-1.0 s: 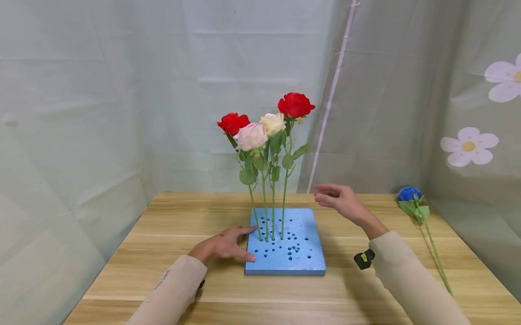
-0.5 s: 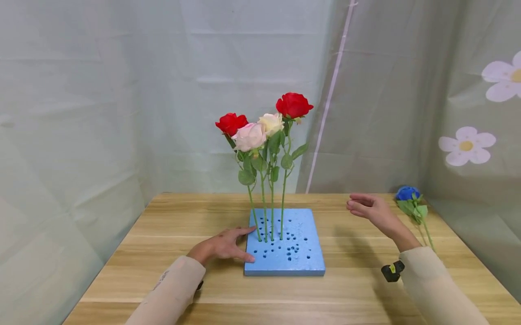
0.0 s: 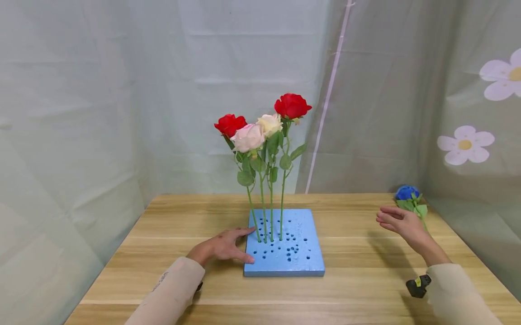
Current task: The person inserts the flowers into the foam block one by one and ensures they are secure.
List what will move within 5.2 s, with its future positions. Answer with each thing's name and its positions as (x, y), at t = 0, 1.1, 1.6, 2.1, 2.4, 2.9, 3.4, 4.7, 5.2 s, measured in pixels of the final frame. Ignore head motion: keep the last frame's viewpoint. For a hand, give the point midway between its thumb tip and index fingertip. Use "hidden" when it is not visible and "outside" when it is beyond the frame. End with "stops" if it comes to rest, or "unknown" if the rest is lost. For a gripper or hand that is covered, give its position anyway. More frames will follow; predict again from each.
blue artificial rose: (423, 222) (423, 222) (414, 227) (405, 231) (401, 230) (383, 211) (371, 191) (322, 170) (313, 173)
right hand: (372, 211) (423, 229) unknown

